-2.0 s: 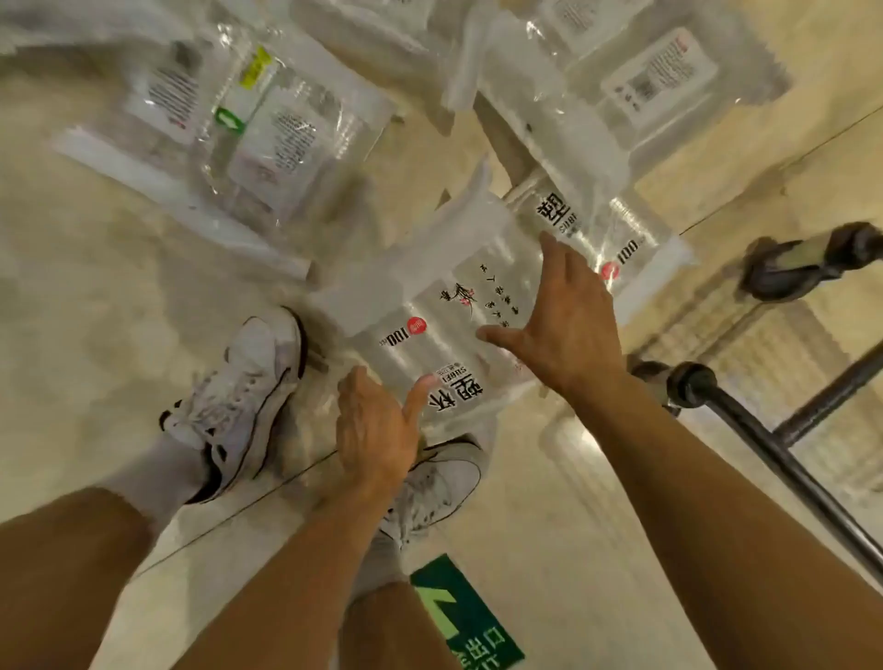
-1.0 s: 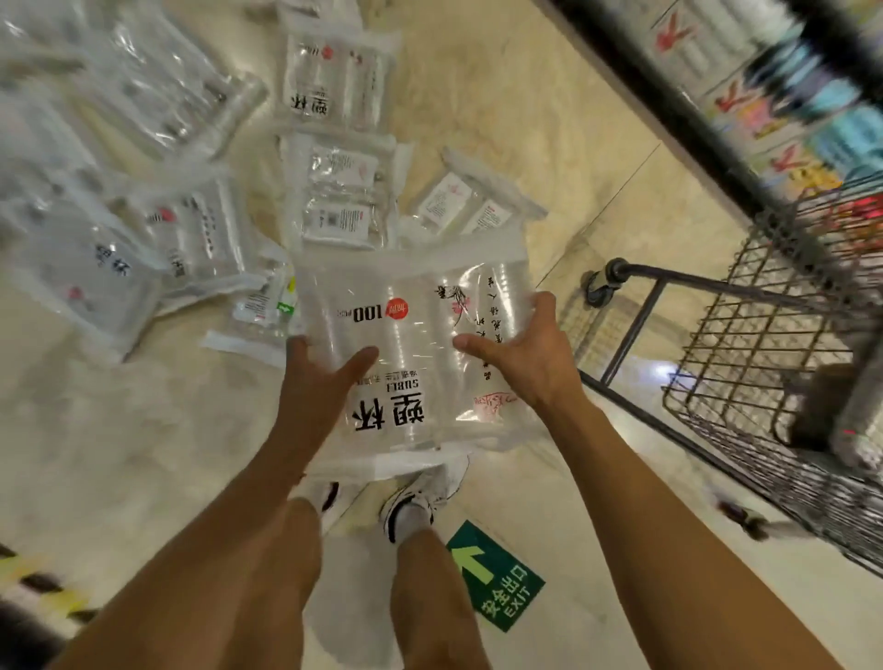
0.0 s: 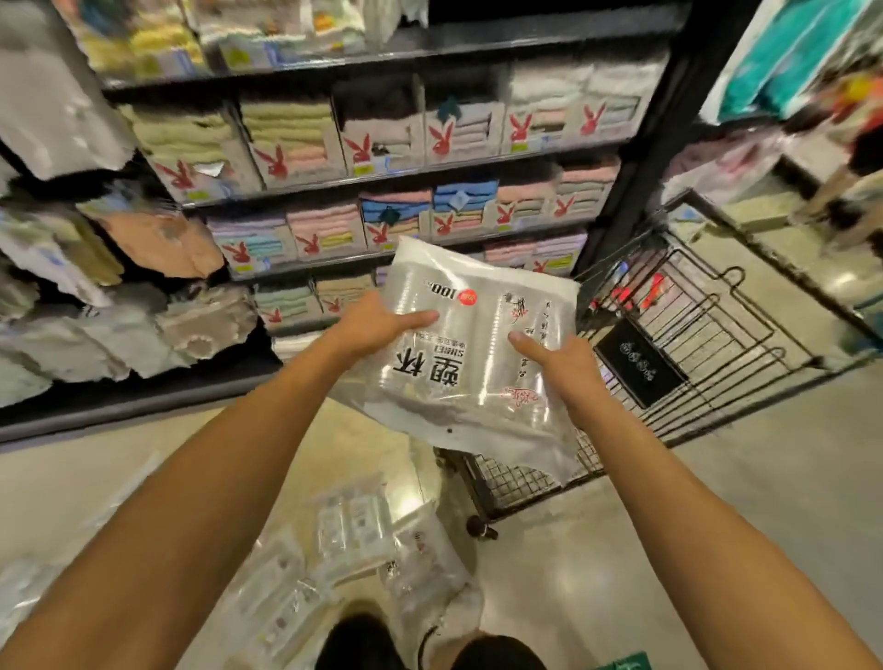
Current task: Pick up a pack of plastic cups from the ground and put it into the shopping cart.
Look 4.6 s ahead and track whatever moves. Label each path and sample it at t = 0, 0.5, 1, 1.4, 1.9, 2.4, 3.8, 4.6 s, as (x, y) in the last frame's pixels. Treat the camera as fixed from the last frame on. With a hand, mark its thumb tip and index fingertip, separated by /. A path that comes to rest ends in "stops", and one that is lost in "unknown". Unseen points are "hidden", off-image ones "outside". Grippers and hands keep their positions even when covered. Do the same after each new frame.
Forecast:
clear pack of plastic cups: (466, 352) (590, 341) (595, 374) (570, 412) (568, 418) stops
left hand: (440, 318)/(422, 308) (576, 309)/(567, 303) (598, 349)/(596, 347) (574, 391)/(563, 377) (568, 400)/(557, 387) (600, 375)/(595, 363) (422, 479)/(474, 492) (363, 504)/(387, 515)
right hand: (508, 333)/(542, 329) (627, 336)/(646, 367) (619, 381)/(648, 423) (594, 414)/(612, 442) (587, 424)/(614, 455) (627, 394)/(653, 412) (381, 552)/(384, 629) (328, 523)/(317, 558)

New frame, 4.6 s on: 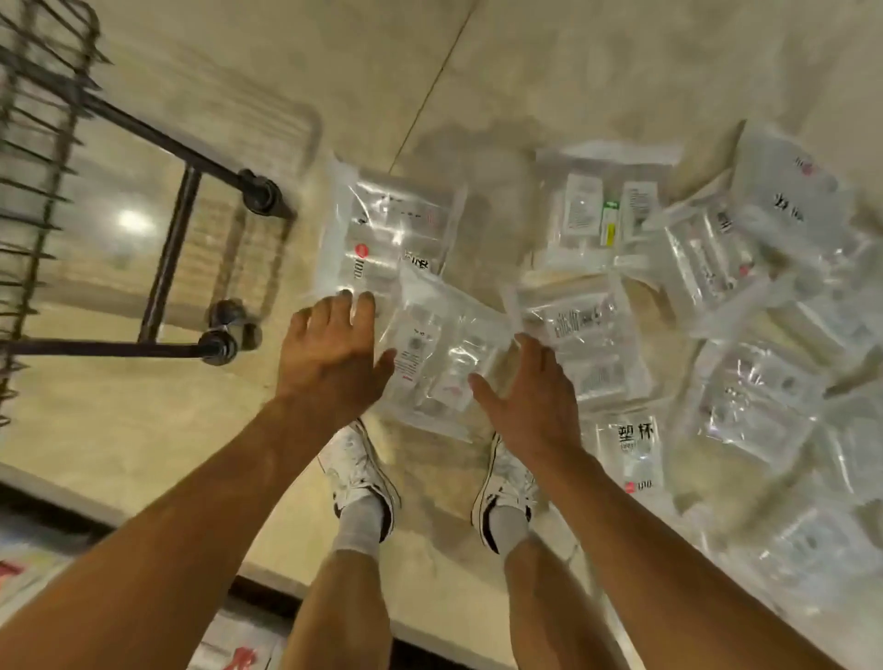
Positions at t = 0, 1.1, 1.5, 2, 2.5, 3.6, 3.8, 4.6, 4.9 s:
clear pack of plastic cups: (441, 352) (438, 363) (558, 226) hidden hidden outside outside outside outside
left hand: (387, 360)/(358, 303) (406, 349)/(355, 308) (349, 210)/(131, 127) unknown
right hand: (469, 377)/(518, 339) (473, 366)/(523, 346) (738, 126)/(779, 60) unknown

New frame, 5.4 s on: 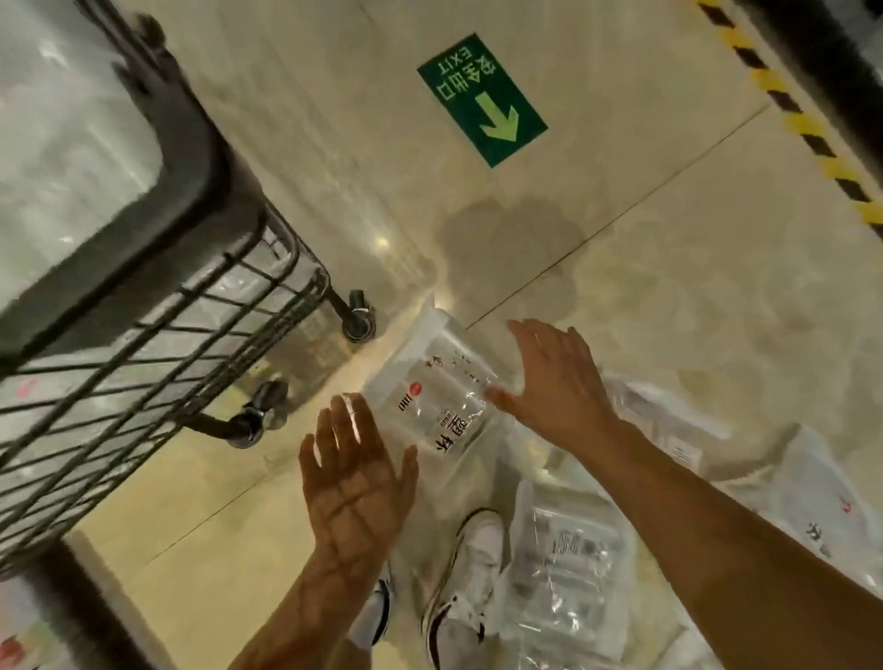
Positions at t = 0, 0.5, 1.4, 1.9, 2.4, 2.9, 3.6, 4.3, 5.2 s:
clear pack of plastic cups: (435, 394) (431, 390) (565, 476) hidden hidden outside outside hidden hidden
left hand: (405, 445)/(350, 404) (429, 427)/(393, 449) (504, 463)/(437, 439) unknown
right hand: (480, 391)/(510, 322) (448, 393)/(481, 332) (627, 459)/(677, 415) unknown

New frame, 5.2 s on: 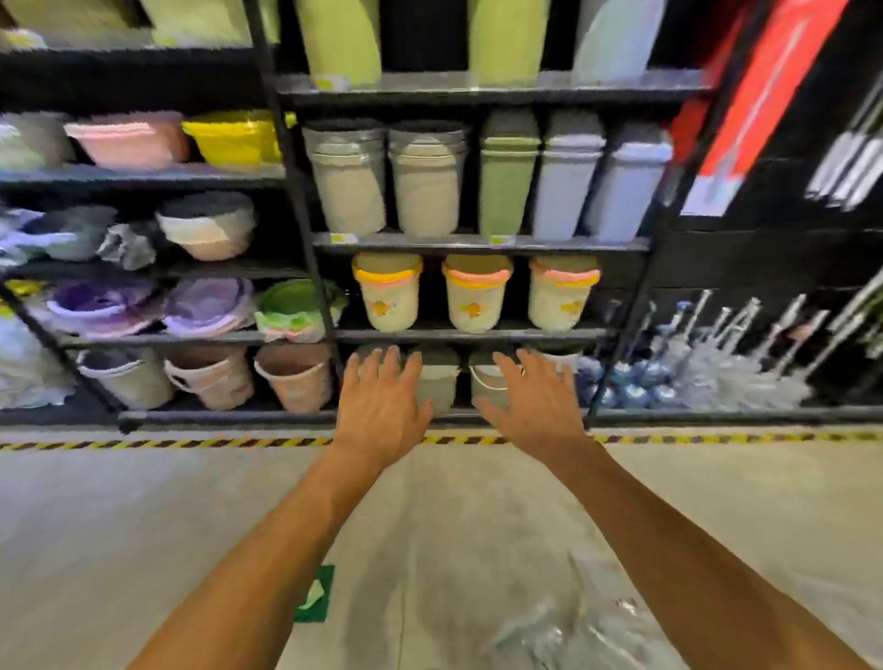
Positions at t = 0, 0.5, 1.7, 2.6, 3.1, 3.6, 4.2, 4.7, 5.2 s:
clear pack of plastic cups: outside outside outside outside outside (559, 644) outside outside outside
left hand: (434, 394)/(415, 347) (678, 502)/(672, 461) outside outside outside/(632, 644) (515, 616)/(482, 598) outside outside outside
right hand: (473, 395)/(495, 350) (737, 543)/(796, 537) outside outside outside (592, 619)/(627, 602) outside outside outside

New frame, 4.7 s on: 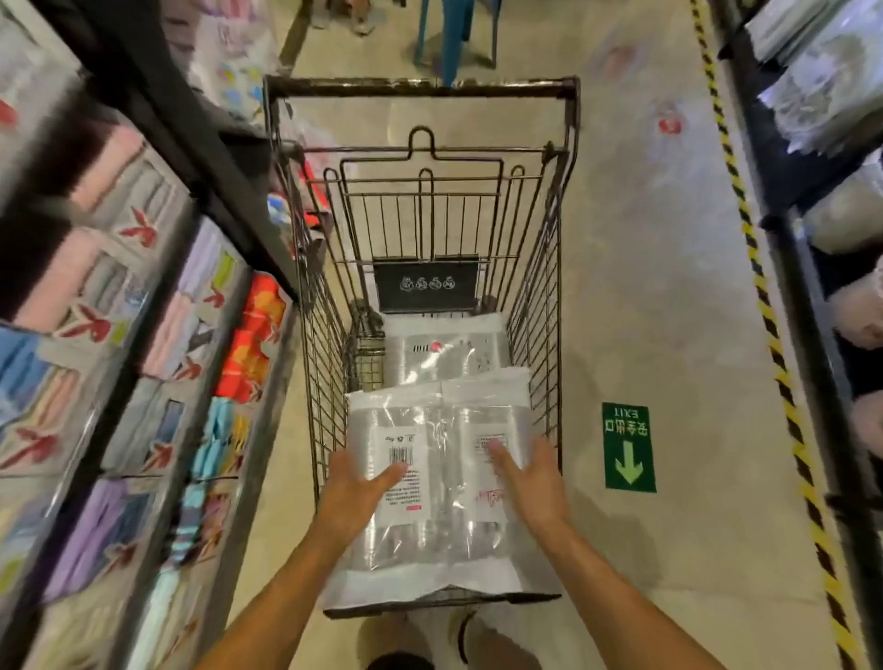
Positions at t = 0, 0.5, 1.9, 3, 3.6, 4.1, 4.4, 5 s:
clear pack of plastic cups: (439, 486) (447, 492) (462, 493) stops
left hand: (410, 471)/(383, 457) (420, 489)/(393, 475) (833, 339)/(864, 226) unknown
right hand: (488, 440)/(514, 438) (488, 472)/(507, 467) outside unknown

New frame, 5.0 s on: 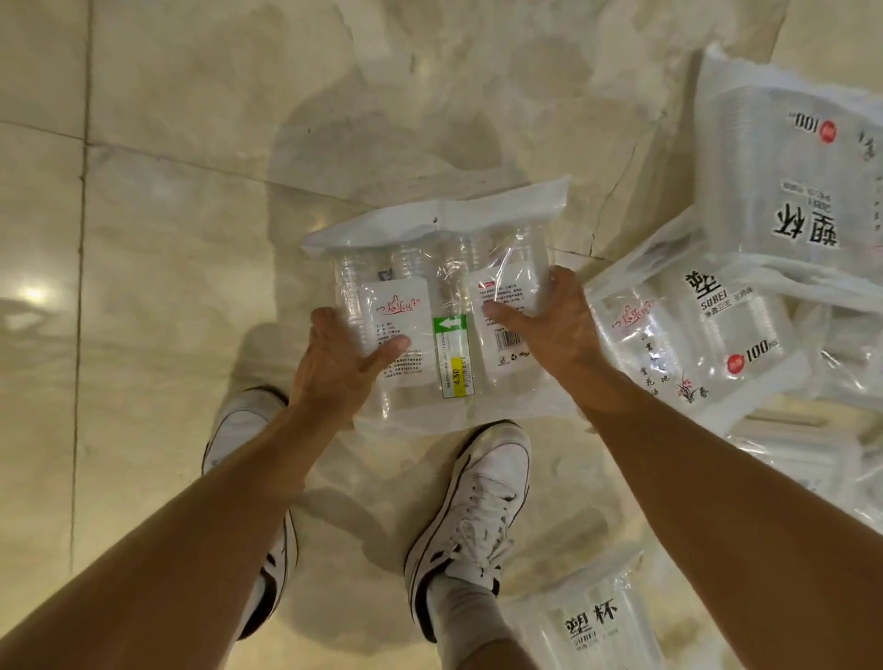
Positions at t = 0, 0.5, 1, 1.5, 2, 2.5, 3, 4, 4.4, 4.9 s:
clear pack of plastic cups with green and yellow sticker: (444, 315) (415, 293) hidden hidden hidden hidden hidden hidden hidden hidden
left hand: (407, 339)/(346, 320) (335, 315)/(311, 273) unknown

